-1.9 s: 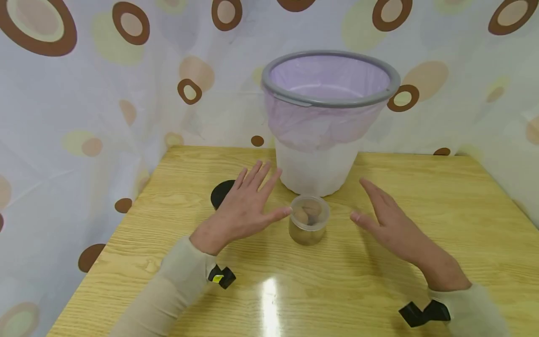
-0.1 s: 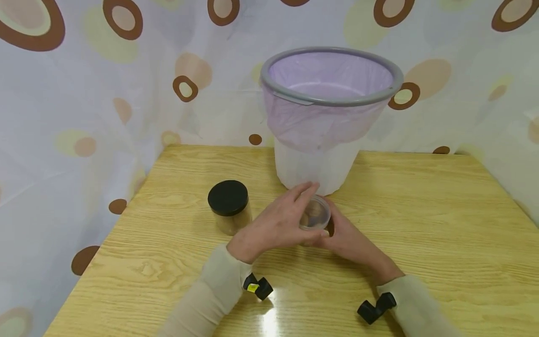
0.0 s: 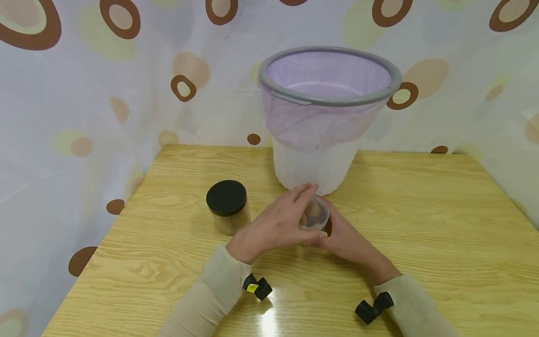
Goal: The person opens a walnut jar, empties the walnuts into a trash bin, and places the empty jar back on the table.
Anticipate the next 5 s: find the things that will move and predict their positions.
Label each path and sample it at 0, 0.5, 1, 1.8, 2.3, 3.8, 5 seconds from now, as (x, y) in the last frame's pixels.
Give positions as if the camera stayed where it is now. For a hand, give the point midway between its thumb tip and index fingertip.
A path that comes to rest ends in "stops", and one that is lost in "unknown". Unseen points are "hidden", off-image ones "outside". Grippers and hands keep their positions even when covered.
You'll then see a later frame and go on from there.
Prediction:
clear plastic jar: (311, 223) (313, 223) (315, 224) (319, 222) (323, 218) (331, 207) (335, 214)
clear round lid: (311, 213) (312, 213) (313, 213) (314, 213) (316, 212) (316, 205) (322, 210)
right hand: (313, 213) (312, 211) (312, 211) (312, 214) (316, 212) (327, 202) (333, 210)

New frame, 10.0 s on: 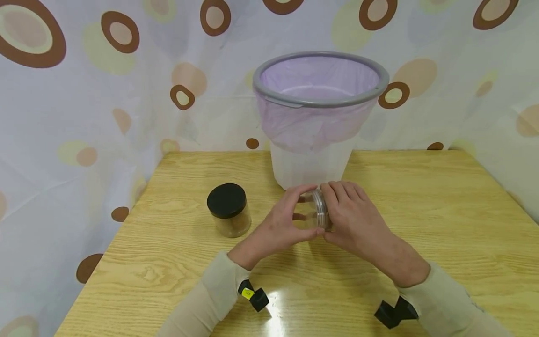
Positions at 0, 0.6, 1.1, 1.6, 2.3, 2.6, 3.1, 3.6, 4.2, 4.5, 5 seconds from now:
clear plastic jar: (326, 210) (324, 211) (325, 212) (324, 211) (324, 211) (324, 210) (324, 211) (323, 211) (326, 208) (332, 207) (337, 199)
clear round lid: (314, 210) (313, 211) (314, 212) (313, 211) (312, 211) (311, 210) (311, 212) (307, 213) (299, 213) (298, 216) (294, 233)
brown walnuts: hidden hidden hidden hidden hidden hidden hidden (319, 209) (321, 209) (326, 207) (333, 199)
left hand: (323, 206) (321, 203) (323, 206) (321, 202) (321, 203) (320, 199) (322, 205) (318, 202) (313, 204) (310, 208) (306, 228)
right hand: (326, 209) (325, 211) (326, 210) (327, 209) (327, 209) (327, 208) (325, 209) (328, 208) (334, 206) (340, 202) (345, 196)

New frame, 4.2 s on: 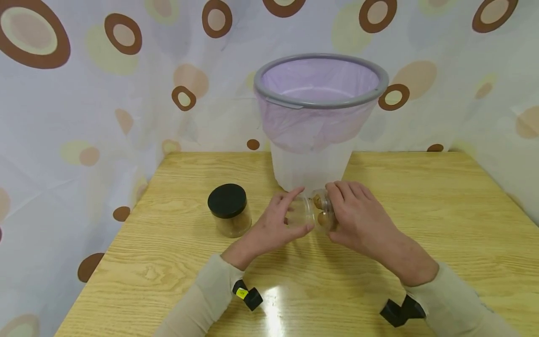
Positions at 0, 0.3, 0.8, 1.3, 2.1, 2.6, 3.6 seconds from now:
clear plastic jar: (326, 209) (331, 207) (336, 200) (343, 193) (360, 173) (372, 156) (390, 99)
clear round lid: (299, 213) (297, 216) (293, 233) stops
brown walnuts: (321, 210) (325, 207) (332, 200) (338, 192) (354, 174) (365, 157) (381, 103)
left hand: (313, 204) (309, 208) (305, 228) (307, 230) (292, 159) (278, 112) unknown
right hand: (334, 206) (339, 202) (344, 197) (353, 188) (366, 174) (376, 159) (394, 109)

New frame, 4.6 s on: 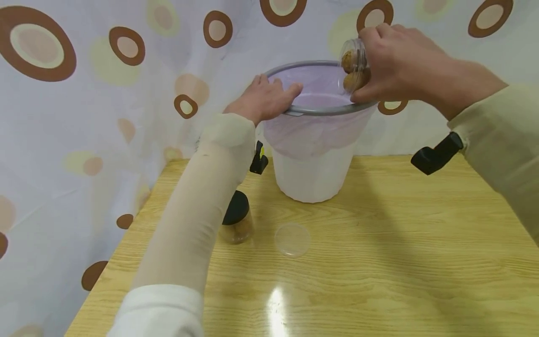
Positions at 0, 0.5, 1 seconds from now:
clear plastic jar: (358, 65) (343, 66) (337, 72)
brown walnuts: (351, 71) (340, 70) (333, 79)
right hand: (364, 75) (352, 75) (347, 79)

